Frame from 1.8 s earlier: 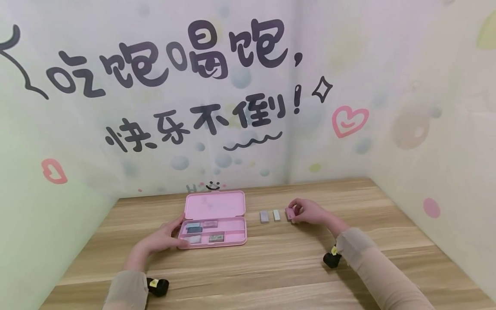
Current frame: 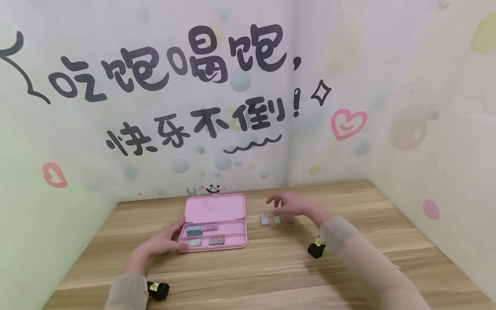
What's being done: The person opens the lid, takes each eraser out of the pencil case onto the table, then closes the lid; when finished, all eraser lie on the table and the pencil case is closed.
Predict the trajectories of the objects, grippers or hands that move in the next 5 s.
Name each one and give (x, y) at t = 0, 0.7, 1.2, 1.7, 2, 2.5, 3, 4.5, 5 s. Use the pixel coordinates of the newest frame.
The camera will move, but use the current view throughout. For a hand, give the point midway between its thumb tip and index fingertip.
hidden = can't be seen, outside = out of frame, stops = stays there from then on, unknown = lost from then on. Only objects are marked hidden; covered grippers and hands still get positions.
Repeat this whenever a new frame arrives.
light purple eraser: (211, 227) (211, 227) (211, 227) (211, 227) (211, 227) (211, 227) (211, 226) (231, 214) (246, 210)
right hand: (269, 208) (230, 214) (214, 223) (211, 227) (211, 227) (210, 225) (211, 225) (232, 214) (245, 211)

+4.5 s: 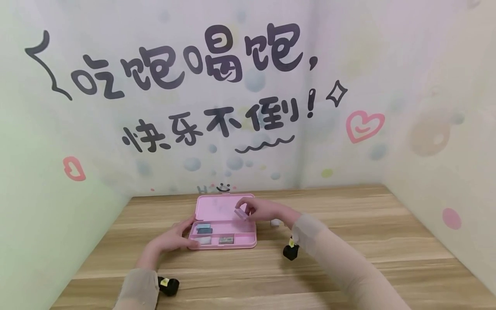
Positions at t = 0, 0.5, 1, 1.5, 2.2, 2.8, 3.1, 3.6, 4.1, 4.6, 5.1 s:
light purple eraser: (241, 214) (256, 211) (275, 209) (293, 209) (311, 212) (313, 215) stops
right hand: (242, 214) (255, 211) (274, 210) (292, 210) (309, 213) (311, 217) (311, 218) (311, 220) (310, 215) (277, 216) (242, 222)

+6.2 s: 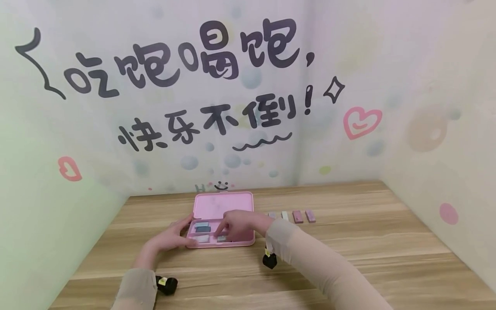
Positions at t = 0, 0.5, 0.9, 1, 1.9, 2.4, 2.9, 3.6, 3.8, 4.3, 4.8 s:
grey patterned eraser: (222, 239) (222, 238) (223, 235) (224, 235) (225, 237) (229, 227) (249, 216) (269, 220) (272, 225) (275, 230) (275, 231)
right hand: (221, 237) (222, 238) (222, 236) (223, 234) (224, 235) (227, 223) (248, 212) (268, 215) (271, 220) (274, 224) (274, 225)

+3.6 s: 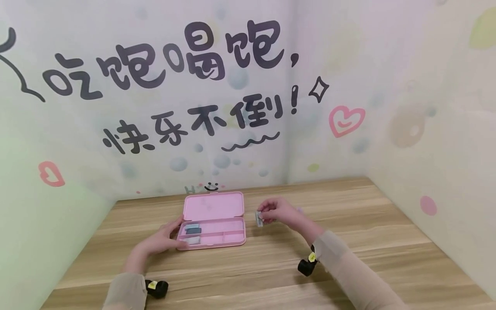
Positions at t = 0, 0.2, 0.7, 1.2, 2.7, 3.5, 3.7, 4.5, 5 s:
grey patterned eraser: (259, 219) (261, 223) (265, 228) (265, 230) stops
right hand: (258, 214) (261, 218) (264, 223) (264, 224) (263, 221) (216, 227) (205, 230) (192, 240) (191, 240)

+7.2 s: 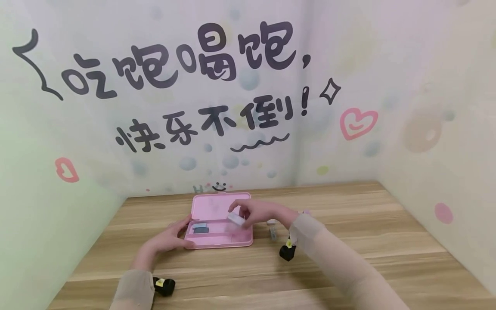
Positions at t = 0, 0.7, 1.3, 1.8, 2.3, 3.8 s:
white eraser: (236, 220) (270, 219) (284, 225) (286, 229) stops
right hand: (235, 220) (268, 220) (282, 227) (284, 231) stops

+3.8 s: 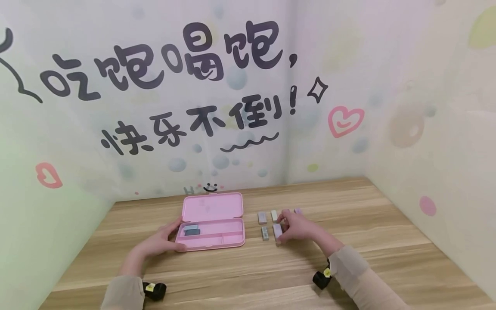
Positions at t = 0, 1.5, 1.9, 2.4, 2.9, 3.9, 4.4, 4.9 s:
dark blue eraser: (192, 232) (192, 232) (192, 232) (191, 231) (191, 230) (208, 219) (226, 215) (252, 217)
right hand: (276, 230) (194, 226) (192, 230) (192, 231) (192, 229) (209, 217) (226, 215) (251, 217)

